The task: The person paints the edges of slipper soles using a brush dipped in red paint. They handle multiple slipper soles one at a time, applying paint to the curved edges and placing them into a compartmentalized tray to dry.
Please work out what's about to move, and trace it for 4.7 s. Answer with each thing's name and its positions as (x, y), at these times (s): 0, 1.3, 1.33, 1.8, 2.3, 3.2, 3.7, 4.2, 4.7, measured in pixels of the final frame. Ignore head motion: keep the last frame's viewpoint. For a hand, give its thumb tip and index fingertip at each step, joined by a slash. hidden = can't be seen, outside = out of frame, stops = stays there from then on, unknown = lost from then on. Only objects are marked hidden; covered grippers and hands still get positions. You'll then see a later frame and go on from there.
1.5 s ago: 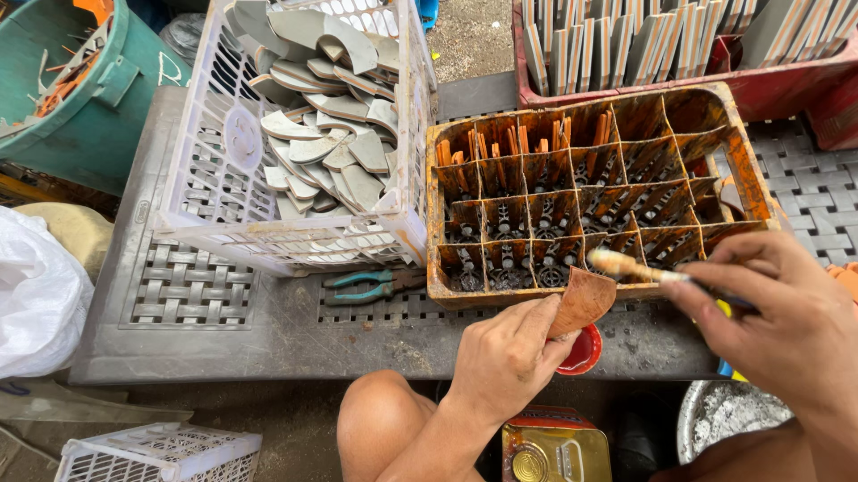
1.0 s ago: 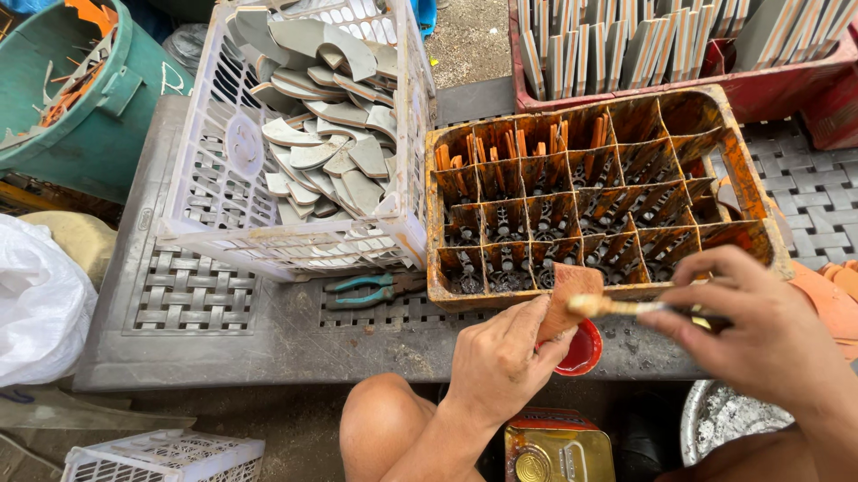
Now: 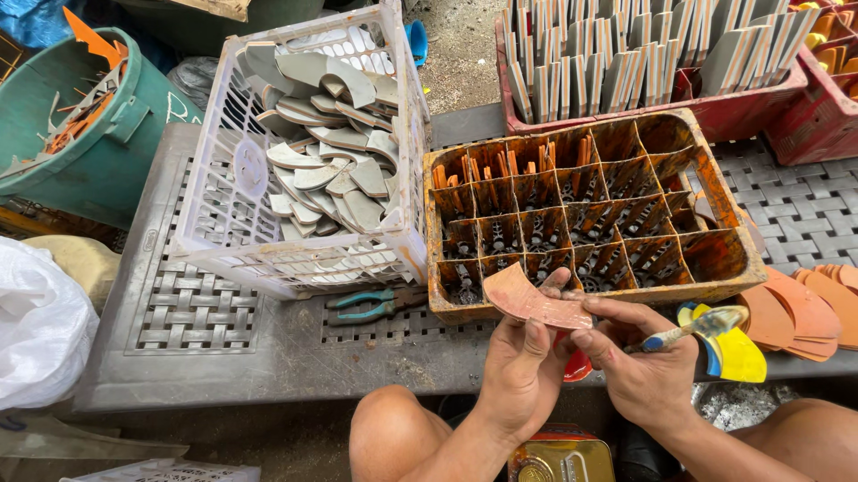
toothbrush with blue and white handle: (681, 332) (598, 83) (595, 83) (572, 125) (577, 124) (583, 130) (577, 134) (577, 135) (592, 126)
curved orange sole piece: (534, 301) (581, 146) (581, 146) (575, 163) hidden hidden hidden hidden hidden
left hand: (530, 324)/(553, 294) (622, 404)/(629, 382) (621, 403)/(629, 382) (622, 407)/(626, 387) (622, 411)/(624, 391) (627, 414)/(626, 395) (625, 416)/(625, 397) (620, 420)/(624, 397) (609, 426)/(628, 397)
right hand: (582, 336)/(591, 305) (587, 131)/(593, 120) (584, 134)/(590, 124) (575, 155)/(582, 141) (569, 160)/(571, 140) (582, 156)/(580, 136) (576, 162)/(576, 141) (570, 162)/(570, 142) (567, 163)/(578, 149)

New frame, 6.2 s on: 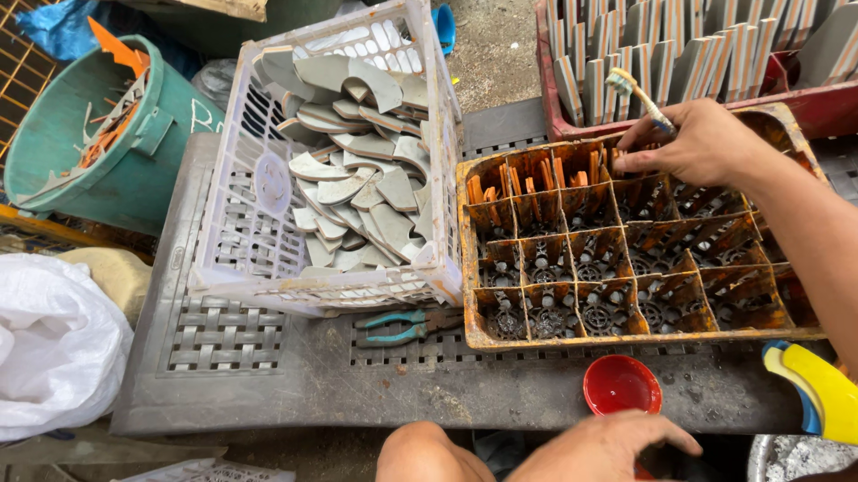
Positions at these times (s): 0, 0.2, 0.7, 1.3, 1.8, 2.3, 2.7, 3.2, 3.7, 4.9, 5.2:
toothbrush with blue and white handle: (652, 110) (647, 109) (640, 108) (650, 106) (741, 30) (783, 31) (771, 58) (851, 38) (743, 141) (696, 118) (673, 115)
curved orange sole piece: hidden hidden hidden hidden (653, 126) (668, 128) (663, 131) (742, 133) hidden hidden hidden
curved orange sole piece: hidden hidden hidden hidden hidden hidden hidden (649, 141) (622, 256) (567, 352) (566, 352)
left hand: outside/(690, 449) (627, 310)/(619, 303) (599, 170)/(606, 139) (607, 167)/(603, 151) (661, 164)/(638, 139) (694, 158)/(657, 127) (692, 156)/(664, 126) (694, 130)/(666, 127) (637, 281)/(607, 249) (590, 373)/(539, 350) (590, 371)/(536, 353)
right hand: (618, 167)/(631, 160) (617, 171)/(627, 158) (615, 171)/(624, 162) (623, 165)/(631, 152) (675, 106)/(674, 100) (681, 86)/(679, 81) (679, 92)/(667, 90) (748, 93)/(740, 92) (708, 159)/(705, 148) (695, 157)/(726, 161) (681, 165)/(723, 142)

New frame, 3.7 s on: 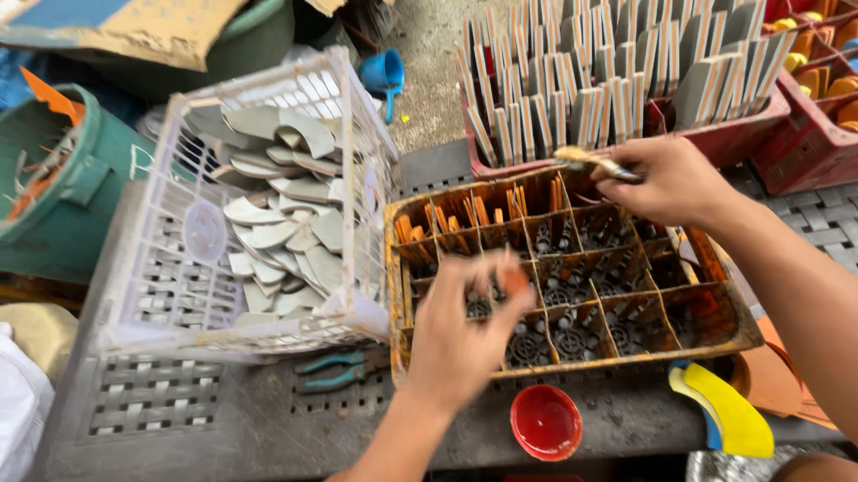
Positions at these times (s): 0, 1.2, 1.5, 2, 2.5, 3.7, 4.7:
toothbrush with blue and white handle: (610, 167) (582, 146) (563, 144) (560, 145) (594, 219) (592, 302) (592, 302)
curved orange sole piece: (513, 278) (465, 375) (463, 376) (463, 373) (455, 373) (460, 360) (487, 387)
left hand: (529, 302)/(499, 273) (486, 395)/(440, 376) (485, 393)/(437, 379) (488, 394)/(440, 377) (478, 387)/(433, 369) (478, 375)/(434, 362) (442, 370)/(456, 341)
right hand: (597, 182)/(596, 171) (597, 178)/(625, 180) (586, 186)/(621, 163) (604, 172)/(622, 153) (618, 233)/(634, 207) (584, 179)/(585, 163) (568, 427)/(532, 414)

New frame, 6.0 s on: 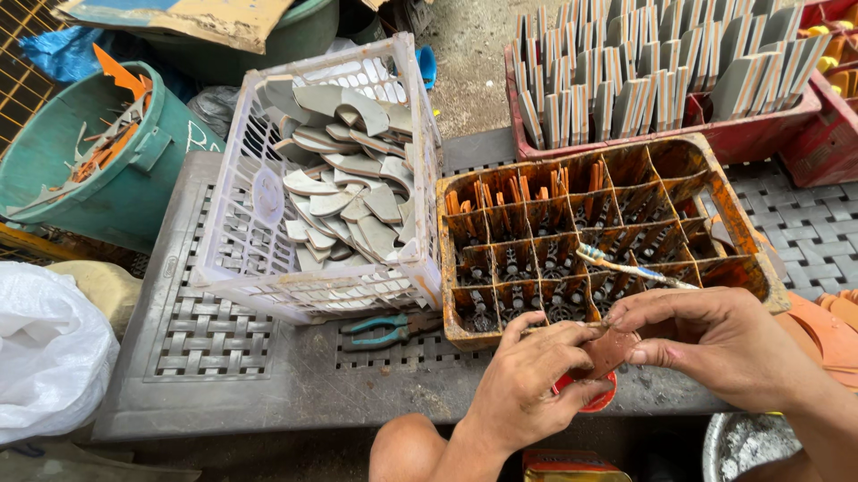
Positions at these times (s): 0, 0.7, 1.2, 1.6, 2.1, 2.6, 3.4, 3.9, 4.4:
curved orange sole piece: (606, 352) (591, 179) hidden hidden hidden hidden hidden hidden hidden
left hand: (609, 400)/(586, 363) (582, 354)/(556, 328) (584, 355)/(559, 333) (587, 358)/(563, 338) (588, 362)/(564, 340) (591, 368)/(569, 343) (535, 282)/(525, 277) (536, 288)/(526, 284) (537, 289)/(529, 286)
right hand: (646, 353)/(626, 329) (592, 167)/(594, 156) (583, 195)/(586, 179) (584, 197)/(589, 184) (590, 196)/(590, 189) (588, 199)/(590, 187) (593, 227)/(585, 191) (602, 216)/(587, 189) (596, 218)/(572, 182)

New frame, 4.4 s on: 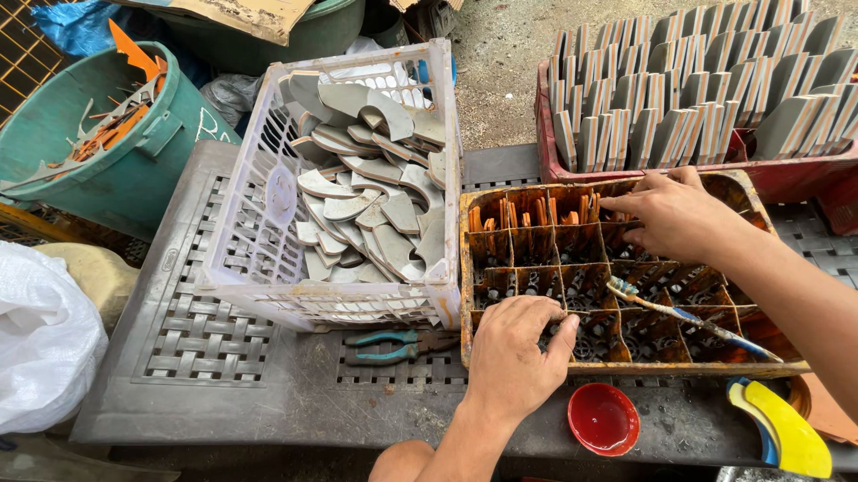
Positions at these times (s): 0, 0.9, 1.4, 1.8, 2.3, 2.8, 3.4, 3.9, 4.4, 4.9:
toothbrush with blue and white handle: (686, 316) (686, 316) outside (774, 405) (796, 405) outside outside (769, 349) (771, 337) (753, 341)
curved bright yellow sole piece: (791, 427) (791, 427) (794, 416) (756, 388) (781, 407) (730, 406) (776, 303) (712, 320) (664, 322) (660, 329)
curved pale yellow sole piece: (740, 398) (740, 398) (740, 398) (736, 413) (730, 433) (724, 454) (627, 311) (606, 313) (621, 327) (637, 340)
left hand: (574, 323)/(563, 317) (622, 362)/(588, 297) (636, 393)/(602, 334) (647, 407)/(611, 345) (650, 410)/(618, 351) (721, 452)/(738, 443) (630, 353)/(612, 331) (597, 342)/(588, 328) (627, 358)/(625, 329) (662, 396)/(634, 360)
right hand: (629, 242)/(605, 202) (699, 335)/(705, 306) (795, 431)/(821, 394) (763, 416)/(790, 393) (782, 414)/(809, 389) (778, 416)/(733, 382) (766, 330)/(773, 305) (733, 343)/(740, 321) (690, 340)/(671, 342) (662, 343)/(668, 280)

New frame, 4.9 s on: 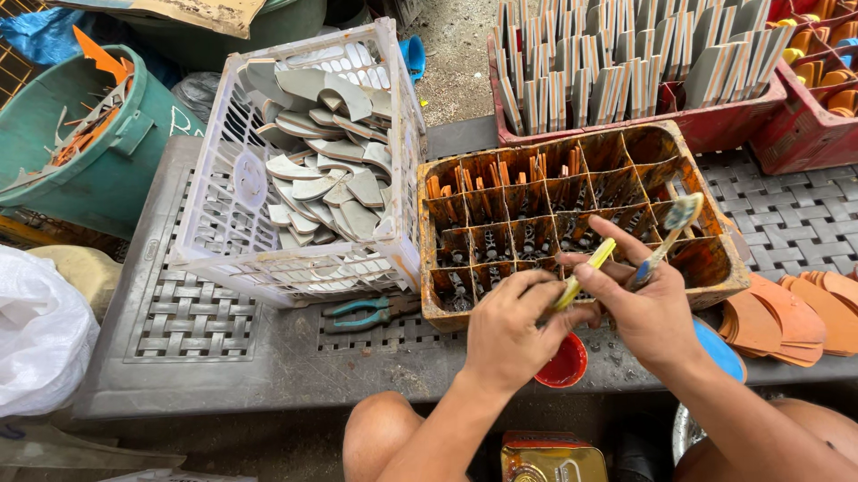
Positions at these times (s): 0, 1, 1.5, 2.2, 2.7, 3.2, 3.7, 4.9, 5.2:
toothbrush with blue and white handle: (656, 258) (643, 275) (612, 332) (597, 333) (590, 394) (652, 294) (606, 363) (595, 265) (594, 254)
curved bright yellow sole piece: (593, 265) (492, 258) (484, 278) (475, 271) (473, 274) (484, 287) (463, 279) hidden hidden
curved pale yellow sole piece: (578, 280) (484, 259) (476, 278) (469, 272) (467, 275) (497, 287) (475, 279) (522, 306) (520, 307)
left hand: (582, 313)/(560, 287) (493, 306)/(474, 283) (496, 318)/(472, 298) (495, 310)/(465, 289) (494, 310)/(465, 286) (497, 320)/(486, 290) (482, 304)/(468, 276) (508, 346)/(515, 294) (505, 349)/(511, 298)
right hand: (585, 272)/(594, 221) (652, 302)/(660, 279) (627, 355)/(615, 329) (632, 365)/(608, 333) (603, 407)/(585, 389) (685, 310)/(671, 274) (624, 373)/(618, 365) (594, 285)/(586, 260) (592, 281)/(588, 253)

